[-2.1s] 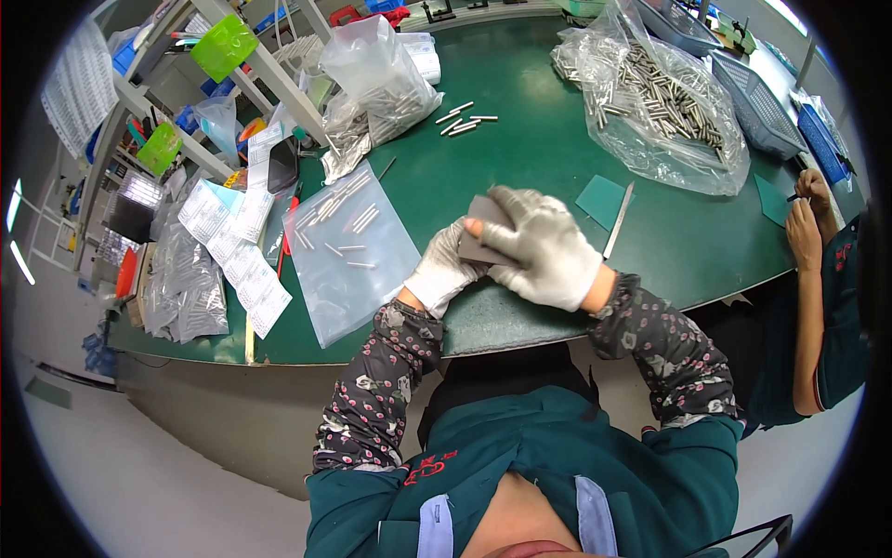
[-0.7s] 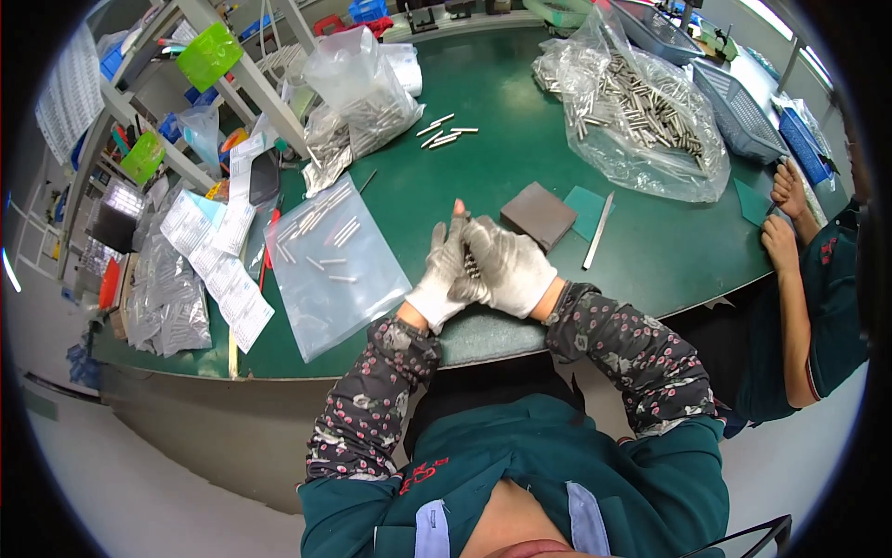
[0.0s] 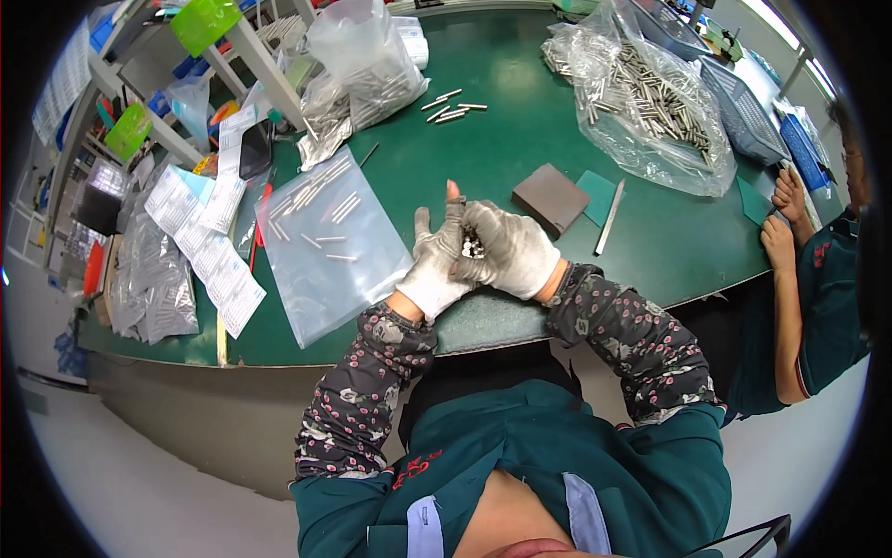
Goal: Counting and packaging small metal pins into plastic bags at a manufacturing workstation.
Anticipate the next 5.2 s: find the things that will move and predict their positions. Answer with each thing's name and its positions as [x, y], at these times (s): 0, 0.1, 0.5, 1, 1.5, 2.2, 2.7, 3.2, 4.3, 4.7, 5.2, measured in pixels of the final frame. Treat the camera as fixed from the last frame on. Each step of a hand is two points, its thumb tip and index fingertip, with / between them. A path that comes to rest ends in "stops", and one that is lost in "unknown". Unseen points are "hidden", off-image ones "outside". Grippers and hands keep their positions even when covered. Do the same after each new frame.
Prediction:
large bundle of metal pins: [472, 246] [472, 248] [477, 252] [484, 246] [530, 230] hidden hidden hidden [513, 207] [505, 208] [505, 210]
left hand: [494, 280]/[461, 197] [498, 265]/[468, 201] [505, 269]/[486, 203] [498, 278]/[461, 203] [498, 278]/[463, 196] [539, 269]/[534, 193] [544, 268]/[539, 205] [542, 267]/[537, 204] [548, 246]/[493, 157] [538, 242]/[494, 162] [538, 237]/[497, 163]
right hand: [445, 276]/[466, 225] [447, 275]/[470, 226] [459, 273]/[470, 237] [474, 237]/[488, 229] [524, 184]/[524, 193] [546, 161]/[555, 160] [551, 160]/[560, 162] [539, 186]/[548, 186] [512, 172]/[503, 179] [498, 181]/[487, 182] [494, 180]/[484, 183]

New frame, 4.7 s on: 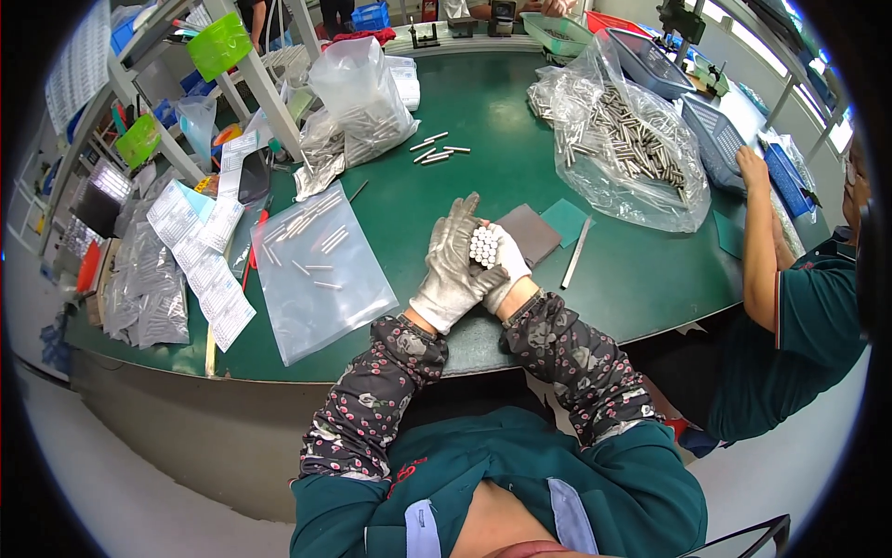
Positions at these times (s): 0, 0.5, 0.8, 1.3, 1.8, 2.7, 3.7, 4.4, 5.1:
large bundle of metal pins: [485, 246] [485, 247] [481, 248] [478, 257] [479, 256] [524, 227] hidden hidden hidden
left hand: [513, 278]/[476, 202] [514, 273]/[479, 203] [509, 273]/[478, 211] [468, 238]/[479, 222] [455, 229]/[470, 224] [491, 267]/[494, 228] [521, 313]/[539, 268] stops
right hand: [481, 220]/[471, 220] [477, 219]/[467, 221] [474, 220]/[464, 225] [470, 226]/[459, 228] [469, 227]/[463, 231] [522, 183]/[520, 192] [518, 213]/[528, 211] [515, 214]/[523, 212] [514, 219]/[524, 219]

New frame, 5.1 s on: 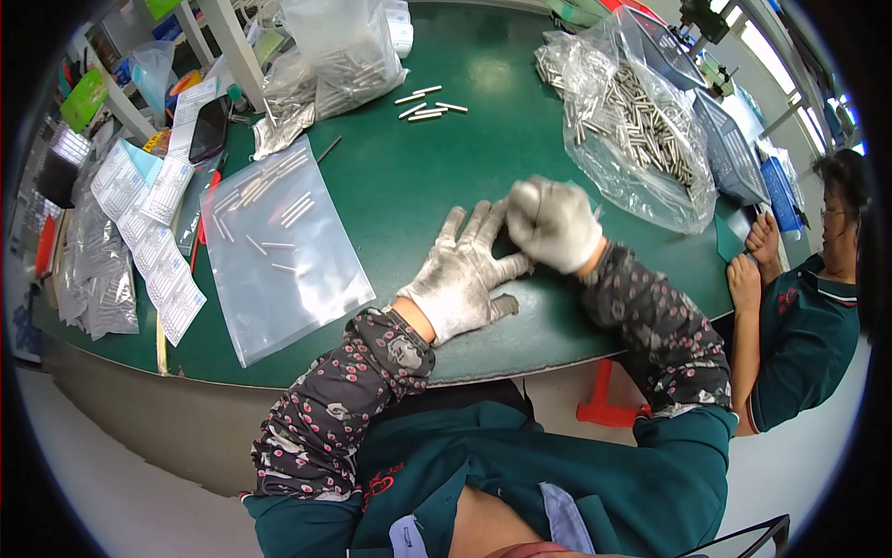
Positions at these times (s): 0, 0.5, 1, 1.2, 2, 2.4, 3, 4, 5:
large bundle of metal pins: hidden hidden [547, 191] [527, 191] [476, 223] [472, 229] [459, 252] [451, 254] [358, 335]
left hand: [510, 310]/[536, 262] [511, 305]/[537, 256] [509, 300]/[537, 250] [501, 269]/[498, 226] [501, 265]/[476, 181] [499, 269]/[479, 186] [427, 192]/[443, 203] [300, 341]/[277, 282] [251, 274]/[244, 261]
right hand: [518, 198]/[531, 200] [521, 193]/[532, 193] [553, 151]/[547, 159] [525, 157]/[519, 170] [469, 190]/[456, 194] [462, 192]/[443, 199] [448, 211]/[444, 228] [438, 209]/[436, 219] [312, 293]/[320, 311]

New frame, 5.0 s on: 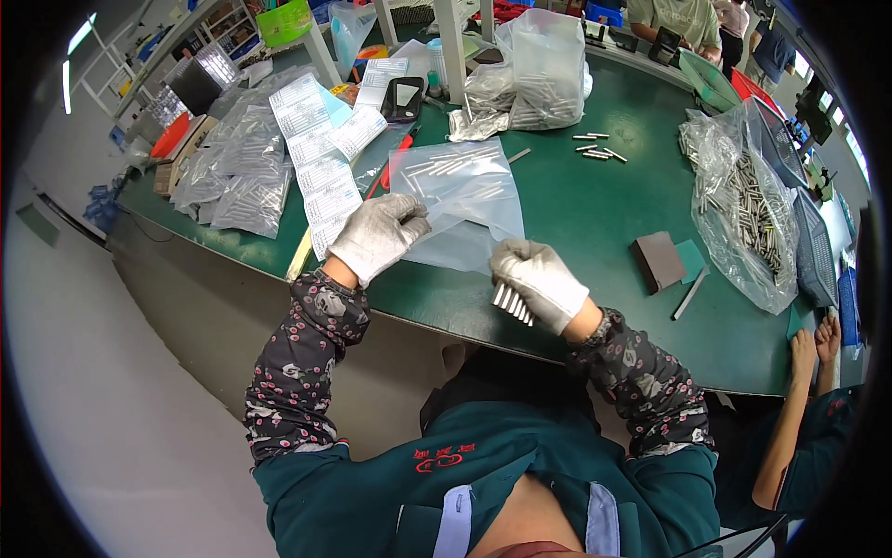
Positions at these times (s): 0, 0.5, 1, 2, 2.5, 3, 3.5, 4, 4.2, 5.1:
large bundle of metal pins: [513, 303] [464, 225] hidden hidden hidden hidden hidden hidden hidden hidden
translucent plastic bag with a few pins: [457, 204] [457, 196] [454, 162] [621, 103] [655, 102] stops
small bunch of metal pins: [596, 148] [596, 148] [596, 148] [596, 148] [596, 148] [597, 163] [583, 197] [572, 220] [567, 231] [552, 229]
left hand: [425, 228]/[418, 216] [431, 212]/[438, 199] [394, 118]/[399, 115] outside [619, 71]/[626, 62] [600, 179]/[602, 155] [578, 198]/[589, 189] [562, 233]/[575, 225] [557, 242]/[574, 210] [534, 243]/[551, 214]
right hand: [488, 257]/[485, 275] [464, 195]/[455, 208] [512, 209]/[494, 162] [710, 58]/[700, 49] [693, 107]/[692, 103] [706, 129]/[717, 93] [703, 165]/[714, 120] [584, 220]/[589, 210] [573, 242]/[582, 232] [569, 241]/[573, 232]

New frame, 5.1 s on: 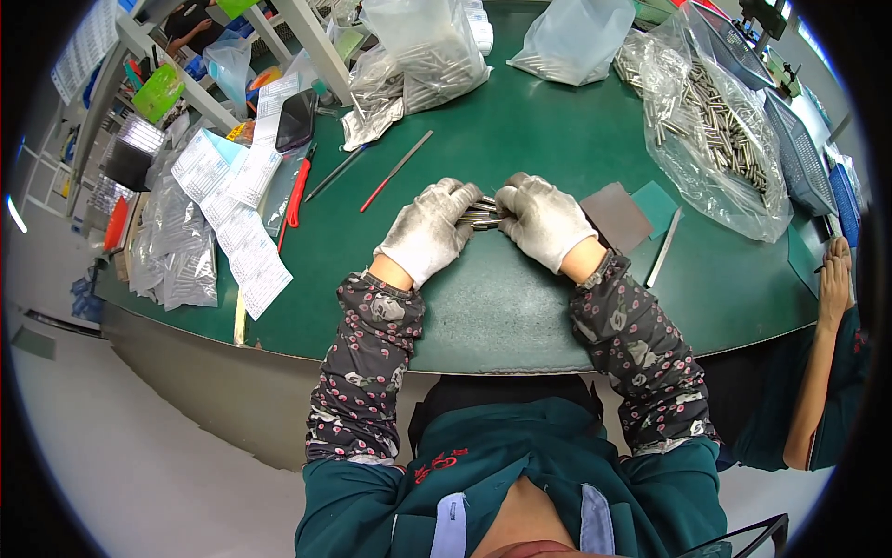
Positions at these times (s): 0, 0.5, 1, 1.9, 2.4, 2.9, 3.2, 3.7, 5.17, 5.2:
small bunch of metal pins: [482, 213] [490, 215] [485, 214] [498, 207] [488, 204] [481, 198] [477, 195] [481, 196] [499, 213] [500, 214]
left hand: [464, 235]/[475, 197] [475, 245]/[489, 177] [471, 247]/[477, 168] [475, 221]/[473, 206] [492, 200]/[506, 208] [500, 207]/[515, 197] [495, 202]/[495, 188] [492, 206]/[493, 187] [512, 223]/[512, 206] [513, 223]/[513, 207]
right hand: [504, 222]/[506, 211] [507, 215]/[499, 188] [495, 222]/[498, 201] [514, 194]/[504, 183] [506, 195]/[495, 159] [485, 245]/[470, 173] [490, 221]/[485, 166] [491, 213]/[487, 170] [507, 205]/[505, 197] [507, 205]/[505, 198]

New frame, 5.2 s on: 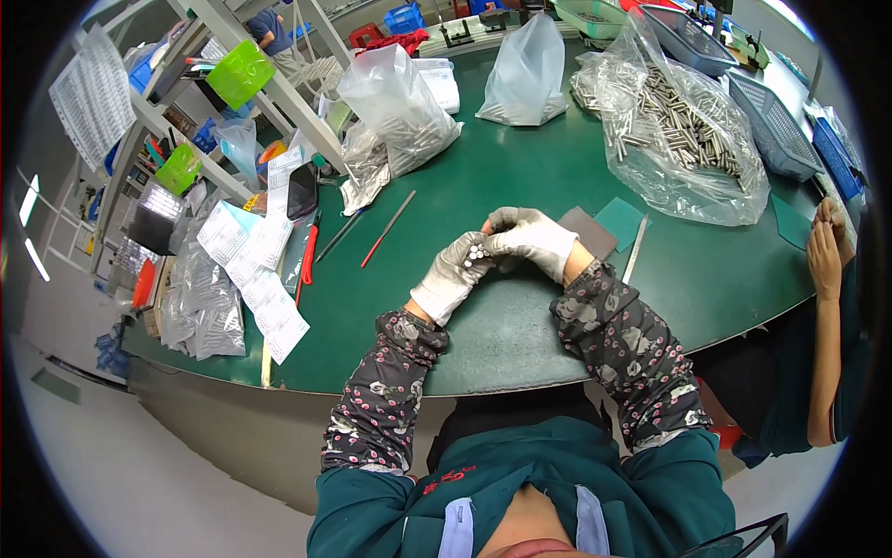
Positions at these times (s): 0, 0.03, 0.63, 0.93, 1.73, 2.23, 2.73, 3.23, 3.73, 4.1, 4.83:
brown sanding sponge block: [588, 233] [588, 233] [606, 221] [656, 204] [514, 202] [525, 203] [538, 219] stops
small bunch of metal pins: [475, 254] [476, 254] [466, 250] [468, 243] [474, 239] [472, 239] [478, 239] [484, 238] [490, 238] [489, 273] [551, 40]
left hand: [493, 261]/[492, 246] [494, 261]/[493, 246] [485, 259]/[484, 248] [483, 250]/[481, 241] [485, 249]/[485, 235] [488, 247]/[486, 238] [502, 276]/[494, 240] [485, 279]/[488, 238] [446, 236]/[443, 211] [477, 256]/[477, 247] [475, 248]/[467, 223]
right hand: [482, 245]/[483, 239] [482, 246]/[483, 239] [503, 231]/[517, 190] [534, 247]/[541, 187] [548, 236]/[534, 197] [536, 218]/[530, 206] [456, 279]/[466, 256] [459, 259]/[460, 247] [477, 218]/[477, 219] [475, 248]/[472, 238] [550, 26]/[547, 25]

